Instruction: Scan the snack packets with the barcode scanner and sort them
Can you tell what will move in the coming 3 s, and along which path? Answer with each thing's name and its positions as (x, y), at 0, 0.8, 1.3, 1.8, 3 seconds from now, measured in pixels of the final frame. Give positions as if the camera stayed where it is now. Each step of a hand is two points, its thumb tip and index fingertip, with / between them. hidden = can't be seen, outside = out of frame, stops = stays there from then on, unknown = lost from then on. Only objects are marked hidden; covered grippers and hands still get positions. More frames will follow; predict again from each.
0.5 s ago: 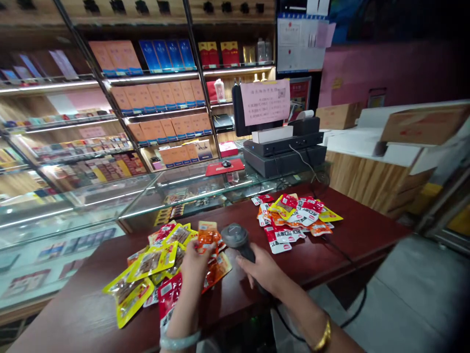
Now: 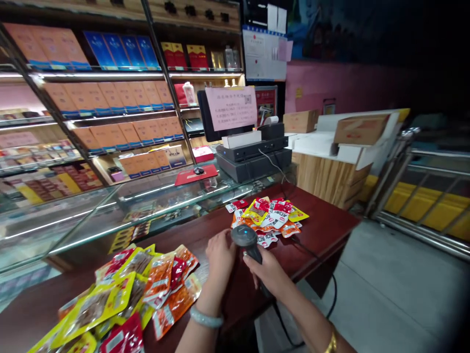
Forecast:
handheld barcode scanner: (249, 245) (280, 229) (252, 235) (219, 254) (208, 261)
yellow-edged snack packet: (256, 210) (249, 214) (222, 233) (169, 256) (176, 253)
left hand: (232, 242)/(230, 231) (251, 219)/(241, 215) (224, 242)/(213, 240) (170, 262)/(154, 264) (159, 271)/(152, 264)
right hand: (241, 256)/(246, 256) (273, 234)/(272, 235) (245, 244)/(248, 246) (211, 270)/(218, 268) (202, 278)/(208, 275)

